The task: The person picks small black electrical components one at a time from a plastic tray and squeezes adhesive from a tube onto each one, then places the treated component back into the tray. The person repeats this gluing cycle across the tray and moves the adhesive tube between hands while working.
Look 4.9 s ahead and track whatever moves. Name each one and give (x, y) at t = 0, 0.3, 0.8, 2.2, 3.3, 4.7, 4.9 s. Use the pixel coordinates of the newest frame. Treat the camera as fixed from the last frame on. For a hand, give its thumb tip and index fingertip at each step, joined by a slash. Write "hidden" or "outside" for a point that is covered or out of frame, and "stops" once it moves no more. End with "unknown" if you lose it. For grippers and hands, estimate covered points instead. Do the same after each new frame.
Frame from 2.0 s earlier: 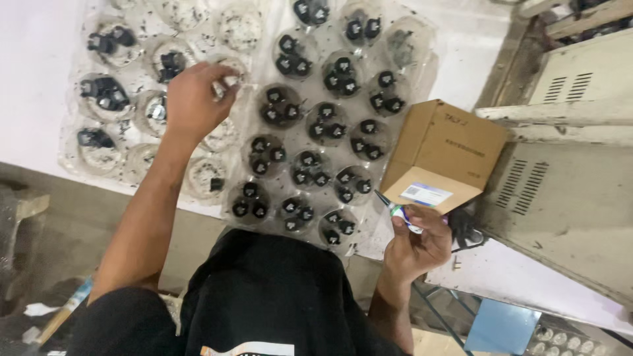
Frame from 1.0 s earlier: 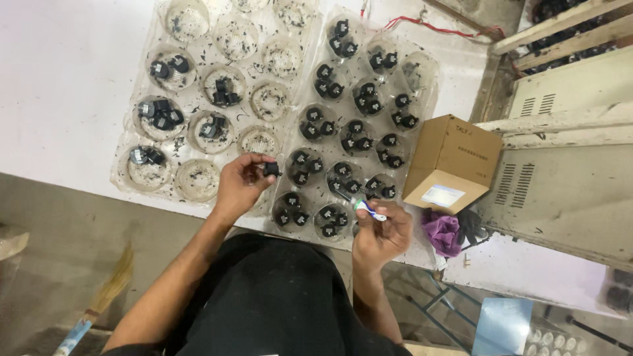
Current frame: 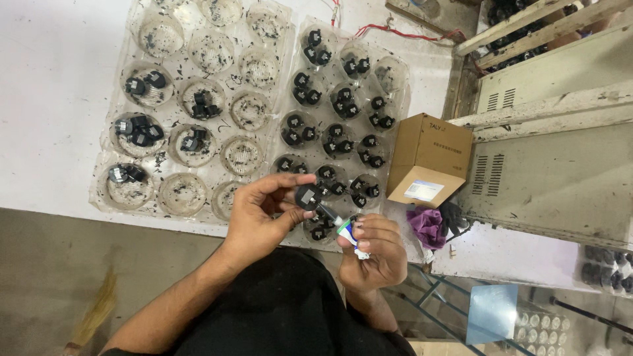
crumpled adhesive tube: (351, 236) (344, 229) (347, 237) (345, 246) (354, 243) (346, 260) (339, 259)
small black electrical component: (309, 196) (308, 197) (310, 201) (312, 219) (323, 222) stops
left hand: (304, 209)/(305, 182) (305, 211)/(309, 182) (310, 217)/(312, 185) (309, 232)/(315, 205) (315, 228)/(331, 215) (326, 232)/(327, 205) (320, 233)/(322, 205)
right hand: (338, 235)/(365, 243) (330, 226)/(357, 234) (335, 233)/(358, 242) (333, 248)/(357, 251) (341, 239)/(364, 248) (337, 250)/(352, 259) (332, 251)/(344, 259)

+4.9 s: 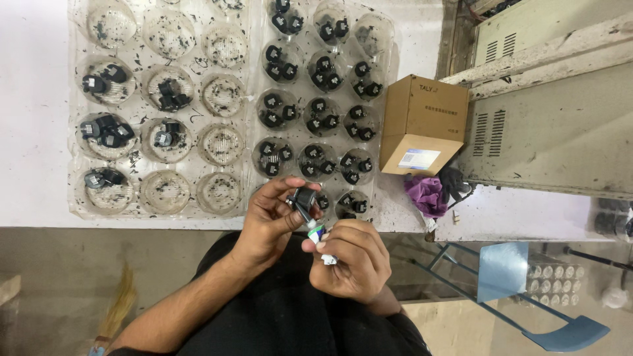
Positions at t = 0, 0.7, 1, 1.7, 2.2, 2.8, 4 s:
crumpled adhesive tube: (321, 242) (362, 228) (411, 208) (448, 200) (409, 203) (397, 199) (463, 202)
small black electrical component: (304, 198) (281, 152) (301, 64) (338, 5) (327, 11) stops
brown cardboard box with label: (424, 125) (424, 125) (424, 125) (424, 125) (424, 125) (424, 125) (534, 128)
left hand: (303, 214)/(301, 183) (287, 163)/(278, 137) (314, 67)/(304, 44) outside (335, 29)/(340, 14) (349, 188)/(352, 180) (474, 175)/(485, 132)
right hand: (313, 233)/(326, 242) (347, 224)/(368, 227) (396, 200)/(412, 202) (438, 195)/(453, 197) (398, 198)/(413, 200) (386, 193)/(395, 193) (452, 166)/(459, 165)

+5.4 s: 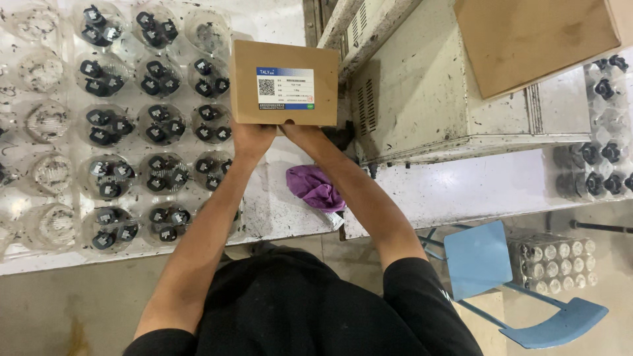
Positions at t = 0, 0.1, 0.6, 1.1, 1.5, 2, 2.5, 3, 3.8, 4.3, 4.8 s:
brown cardboard box with label: (286, 84) (286, 86) (280, 82) (289, 74) (289, 100) (289, 100) (289, 100) (289, 100) (289, 100) (287, 104) (273, 87)
small blade with taped grip: hidden hidden hidden hidden hidden (370, 215) (303, 231) (298, 235) (302, 231) (339, 218) (352, 210)
clear plastic nozzle: hidden hidden hidden hidden (286, 165) (283, 209) (283, 226) (284, 228) (285, 223) (278, 129) hidden
left hand: (275, 109)/(273, 99) (275, 110)/(272, 99) (273, 105)/(270, 93) (278, 99)/(275, 81) (282, 168)/(288, 156) (286, 211)/(287, 204) (280, 224)/(280, 222) (281, 223)/(278, 223) (282, 220)/(281, 213) (273, 139)/(279, 128) (256, 121)/(261, 115)
right hand: (263, 103)/(263, 93) (259, 99)/(259, 86) (266, 103)/(269, 91) (287, 98)/(287, 90) (295, 164)/(291, 167) (368, 212)/(374, 206) (299, 229)/(302, 221) (297, 227)/(296, 221) (298, 228)/(301, 220) (336, 216)/(343, 211) (351, 209)/(358, 205)

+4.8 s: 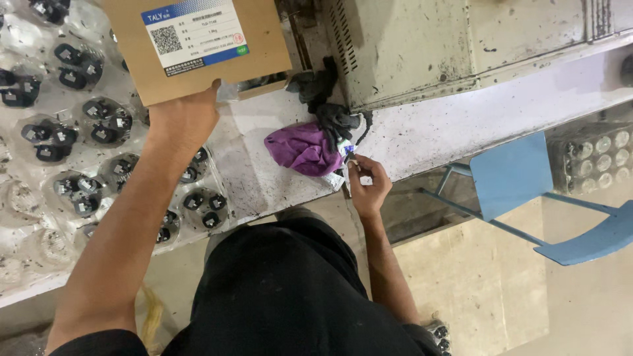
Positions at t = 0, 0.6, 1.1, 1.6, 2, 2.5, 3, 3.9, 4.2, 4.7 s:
full white and blue adhesive tube: (333, 180) (333, 180) (333, 180) (333, 180) (327, 186) (261, 204) (171, 202) (146, 167) (153, 146) (4, 219)
small blade with taped grip: (354, 163) (380, 146) (372, 145) (378, 143) stops
left hand: (209, 91)/(212, 81) (207, 86)/(211, 72) (218, 73)/(216, 58) (228, 115)/(221, 102) (245, 176)/(233, 151) (244, 210)/(219, 184) (147, 201)/(118, 189) outside outside outside
right hand: (352, 163)/(359, 157) (377, 150)/(383, 145) (371, 149)/(378, 144) (344, 168)/(348, 160) (315, 193)/(326, 182) (274, 211)/(277, 191) (199, 197)/(200, 181) (166, 176)/(174, 156) (174, 157)/(183, 138) (53, 217)/(45, 201)

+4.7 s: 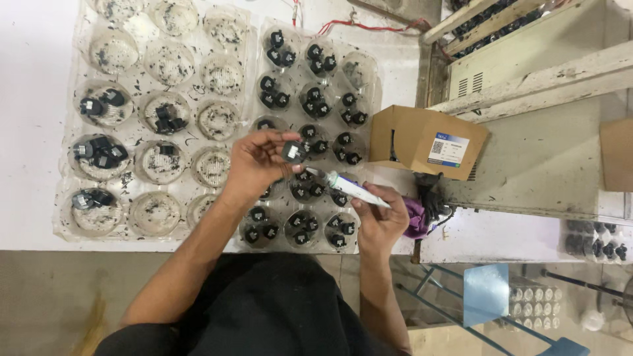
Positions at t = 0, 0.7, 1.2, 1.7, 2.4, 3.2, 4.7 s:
full white and blue adhesive tube: (356, 191) (348, 187) (346, 189) (348, 188) (359, 191) (352, 195) (409, 215)
small black electrical component: (294, 152) (295, 153) (297, 157) (296, 155) (301, 164) (306, 172) (364, 64)
left hand: (298, 166)/(291, 141) (296, 170)/(297, 142) (300, 177)/(302, 143) (300, 171)/(299, 139) (304, 176)/(304, 151) (299, 179)/(306, 163) (360, 63)/(364, 61)
right hand: (356, 200)/(371, 190) (352, 192)/(362, 190) (349, 195)/(362, 197) (351, 194)/(364, 194) (358, 196)/(373, 197) (353, 199)/(367, 201) (411, 219)/(423, 216)

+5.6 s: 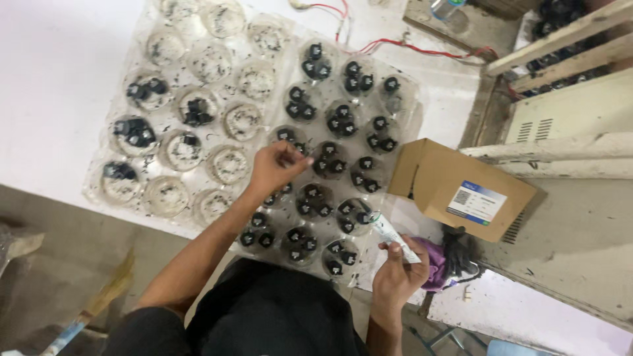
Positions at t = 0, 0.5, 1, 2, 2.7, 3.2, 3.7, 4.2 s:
full white and blue adhesive tube: (392, 236) (351, 220) (338, 194) (326, 219) (326, 225) (327, 230) (323, 230) (331, 228)
small black electrical component: (190, 140) (187, 141) (257, 127) (288, 171) (291, 178) (291, 179) (295, 185) (297, 193)
left hand: (311, 160)/(298, 160) (195, 137)/(180, 126) (258, 138)/(247, 108) (286, 185)/(288, 158) (288, 194)/(291, 166) (287, 195)/(290, 167) (288, 196)/(293, 173) (281, 199)/(296, 184)
right hand: (395, 243)/(404, 239) (361, 234)/(366, 221) (340, 206)/(352, 199) (326, 228)/(337, 230) (329, 231)/(337, 238) (328, 234)/(338, 241) (324, 235)/(335, 240) (333, 236)/(345, 241)

